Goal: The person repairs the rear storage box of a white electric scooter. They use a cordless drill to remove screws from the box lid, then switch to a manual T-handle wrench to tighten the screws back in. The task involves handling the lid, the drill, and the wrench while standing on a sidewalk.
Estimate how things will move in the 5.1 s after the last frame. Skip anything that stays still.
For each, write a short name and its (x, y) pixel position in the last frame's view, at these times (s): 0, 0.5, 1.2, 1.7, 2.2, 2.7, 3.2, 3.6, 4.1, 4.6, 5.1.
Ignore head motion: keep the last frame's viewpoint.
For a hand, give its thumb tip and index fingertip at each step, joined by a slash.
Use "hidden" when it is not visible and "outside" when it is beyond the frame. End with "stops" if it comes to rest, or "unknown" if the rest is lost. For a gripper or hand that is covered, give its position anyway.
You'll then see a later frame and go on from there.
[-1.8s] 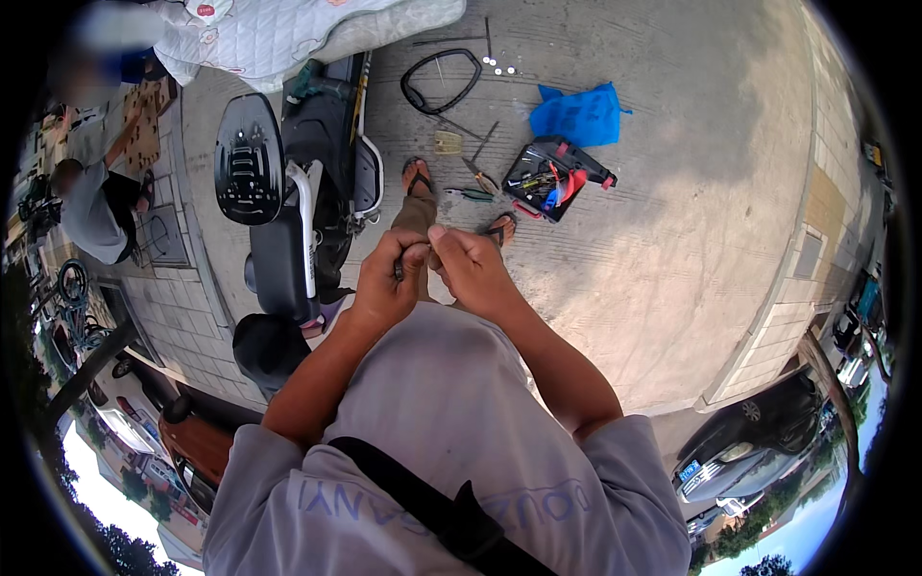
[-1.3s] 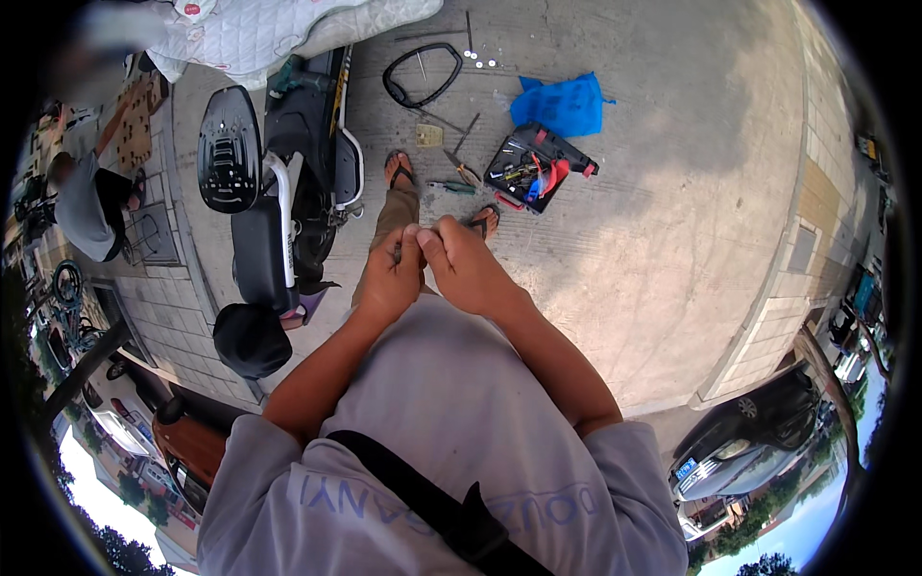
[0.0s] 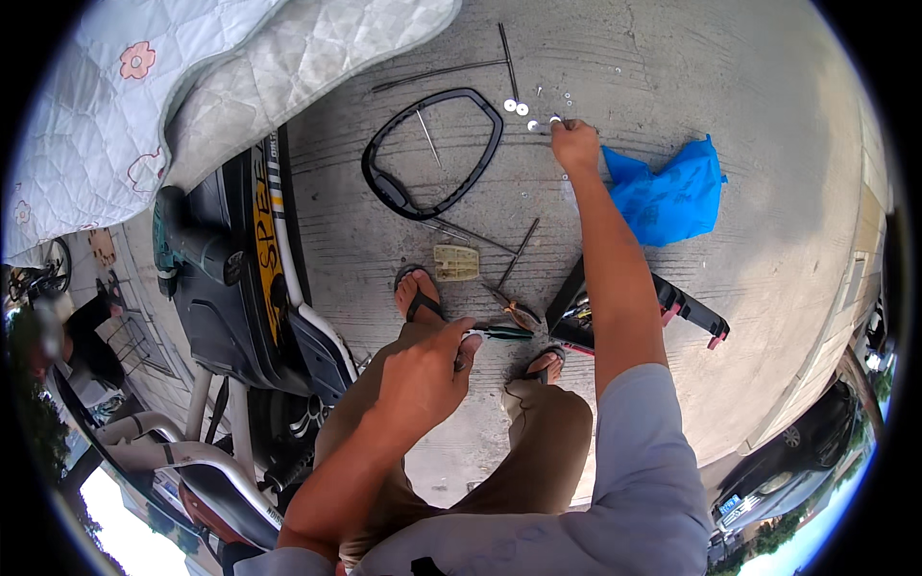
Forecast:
small metal wrench: (460, 360) (417, 329) outside hidden hidden hidden hidden outside outside hidden hidden
small silver bolt: (473, 333) (465, 487) outside hidden hidden hidden hidden hidden hidden hidden hidden
small metal nut: hidden (502, 145) outside hidden hidden hidden hidden hidden hidden hidden hidden
left hand: (476, 351)/(460, 320) (439, 308)/(424, 298) outside unknown
right hand: (554, 123)/(562, 129) (495, 150)/(508, 149) outside unknown

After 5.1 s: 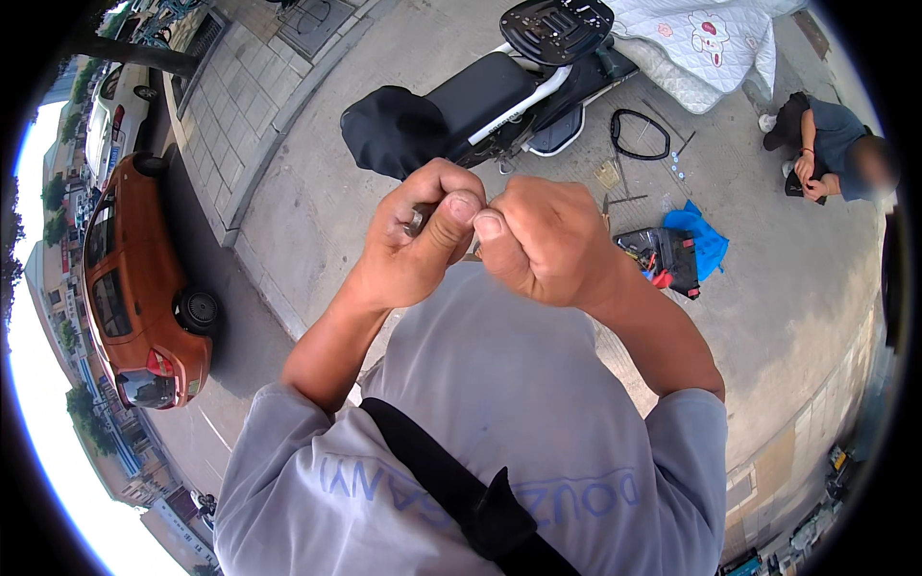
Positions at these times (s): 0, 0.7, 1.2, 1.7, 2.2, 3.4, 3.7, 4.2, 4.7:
small metal wrench: (416, 220) (322, 222) (232, 192) (253, 108) outside (532, 12) (545, 17) hidden hidden
small silver bolt: (480, 212) (352, 207) hidden hidden hidden (534, 22) (541, 28) stops
small metal nut: hidden hidden hidden hidden hidden (436, 52) (463, 44) hidden hidden
left hand: (463, 201)/(473, 215) (339, 192)/(353, 221) (247, 175)/(257, 182) (266, 88)/(265, 100) (347, 2)/(352, 8) (533, 19)/(540, 19) (542, 26)/(549, 26) (544, 17)/(548, 25) (541, 25)/(550, 20)
right hand: (480, 221)/(517, 231) (355, 220)/(367, 211) (251, 177)/(258, 171) (258, 95)/(265, 88) outside/(355, 3) (434, 47)/(436, 53) (463, 43)/(463, 41) (525, 39)/(536, 37) (530, 30)/(544, 40)

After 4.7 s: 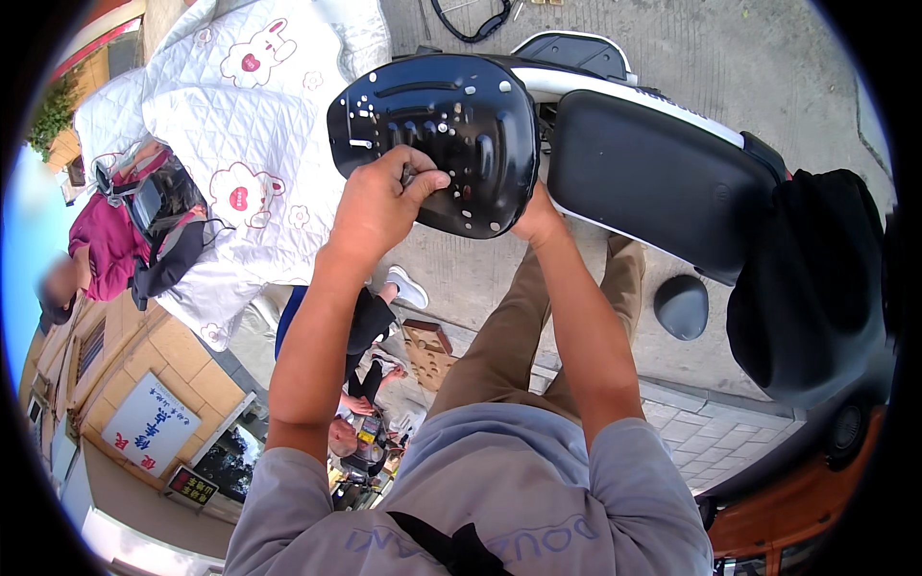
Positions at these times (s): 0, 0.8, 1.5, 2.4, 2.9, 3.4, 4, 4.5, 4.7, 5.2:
small metal wrench: hidden (374, 163) (350, 173) (359, 174) (360, 176) (360, 175) (352, 171) hidden hidden hidden
small silver bolt: (448, 177) (428, 164) hidden hidden hidden hidden hidden hidden hidden (420, 146)
left hand: (443, 180)/(424, 175) (428, 161)/(401, 167) (387, 142)/(376, 124) (394, 145)/(388, 121) (394, 146)/(390, 123) (391, 145)/(389, 122) (385, 142)/(379, 115) (344, 126)/(336, 99) (360, 132)/(359, 113) (415, 156)/(409, 141)
right hand: (468, 191)/(467, 161) (443, 197)/(449, 165) (432, 156)/(428, 142) (438, 161)/(434, 146) (441, 161)/(436, 144) (432, 161)/(425, 140) (435, 162)/(429, 146) (421, 155)/(425, 134) (426, 155)/(426, 136) (432, 178)/(431, 152)

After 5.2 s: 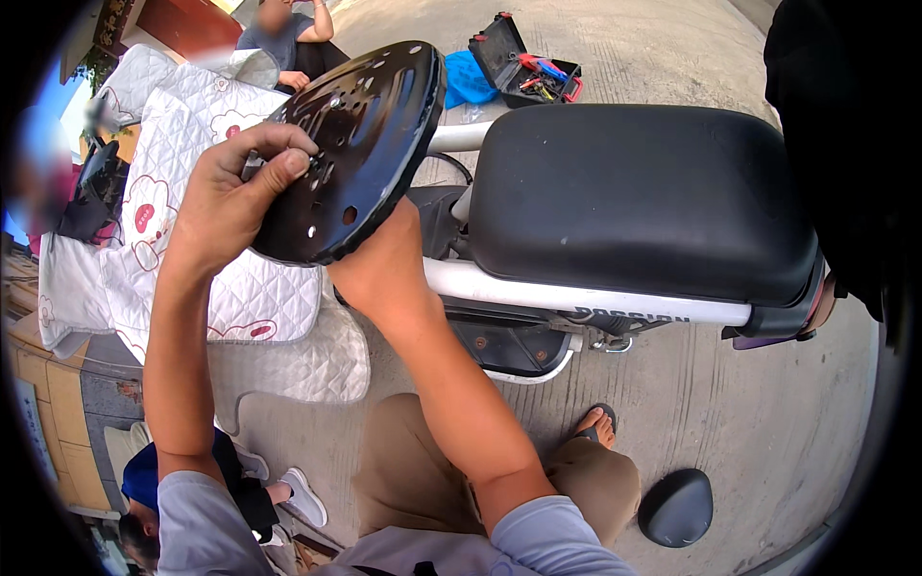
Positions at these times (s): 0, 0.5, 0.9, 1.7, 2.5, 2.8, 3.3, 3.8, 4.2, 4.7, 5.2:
green cordless drill: hidden hidden hidden hidden (357, 247) (357, 247) (357, 247) (357, 247) (357, 247) (357, 247) (302, 202)
small metal wrench: hidden (322, 195) (488, 92) hidden (714, 71) (655, 70) hidden hidden hidden hidden hidden
small silver bolt: (313, 160) (357, 202) hidden hidden hidden hidden hidden hidden hidden hidden hidden
left hand: (301, 162)/(304, 156) (349, 205)/(344, 204) (345, 229)/(334, 252) unknown
right hand: (313, 221)/(323, 179) (419, 346)/(423, 342) (769, 529)/(757, 536) unknown

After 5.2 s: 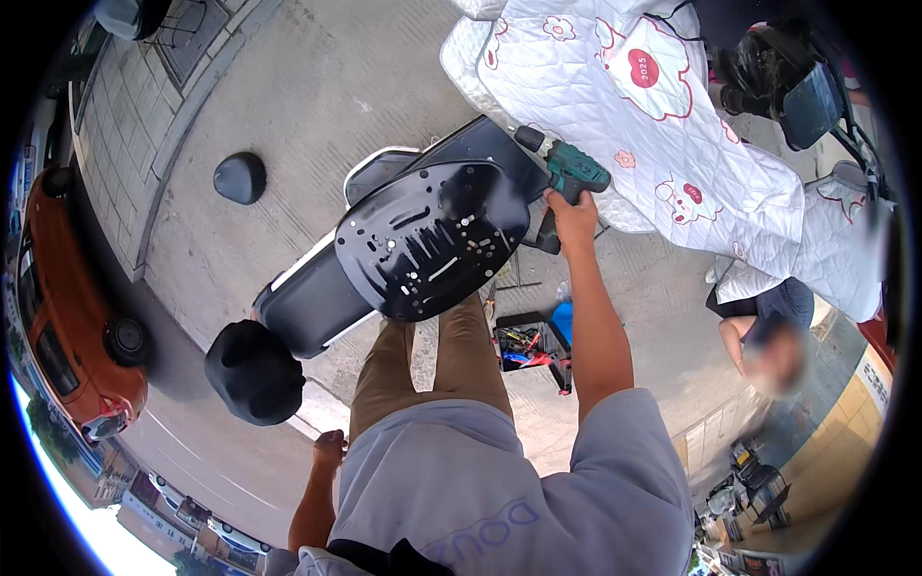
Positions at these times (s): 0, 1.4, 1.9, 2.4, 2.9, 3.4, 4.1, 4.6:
green cordless drill: (568, 170) (472, 274) (455, 246) (453, 238) (452, 214) (452, 212) (462, 343) (397, 417)
left hand: (342, 430)/(346, 434) (394, 240)/(400, 221) (395, 232)/(414, 223) (397, 228)/(418, 220) (395, 227)/(418, 219) (397, 226)/(418, 217) (366, 301)/(379, 287) (331, 351)/(348, 345)
right hand: (554, 194)/(564, 194) (467, 314)/(470, 289) (459, 289)/(460, 272) (466, 277)/(477, 250) (471, 254)/(473, 246) (471, 256)/(473, 243) (455, 367)/(451, 351) (377, 423)/(377, 418)

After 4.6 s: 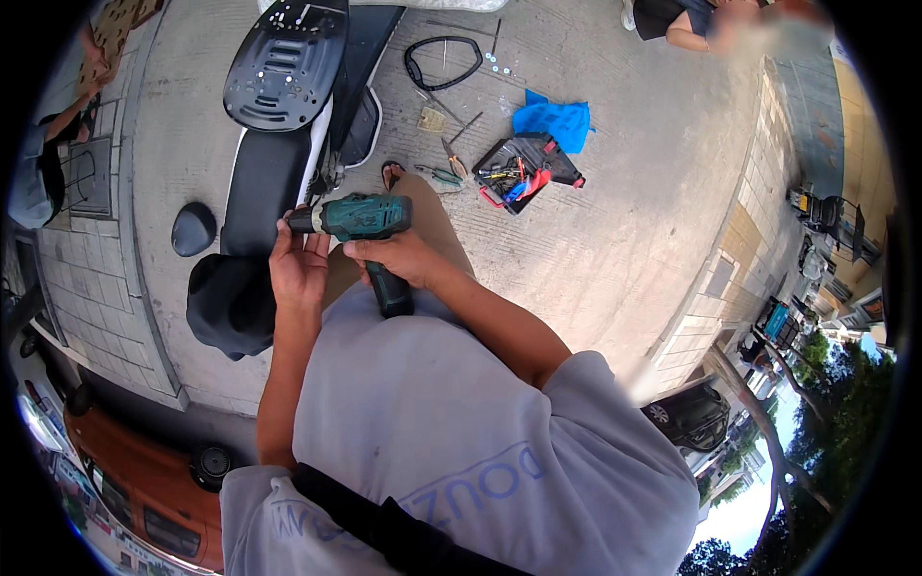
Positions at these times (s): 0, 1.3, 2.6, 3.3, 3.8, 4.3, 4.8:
green cordless drill: (360, 220) (450, 297) (465, 195) (457, 192) stops
left hand: (279, 222)/(294, 210) (388, 271)/(402, 271) (396, 292)/(382, 286) (394, 286)/(386, 280) stops
right hand: (350, 248)/(353, 249) (438, 315)/(430, 306) (454, 205)/(461, 207) (454, 171)/(460, 170) (461, 147)/(467, 156) stops

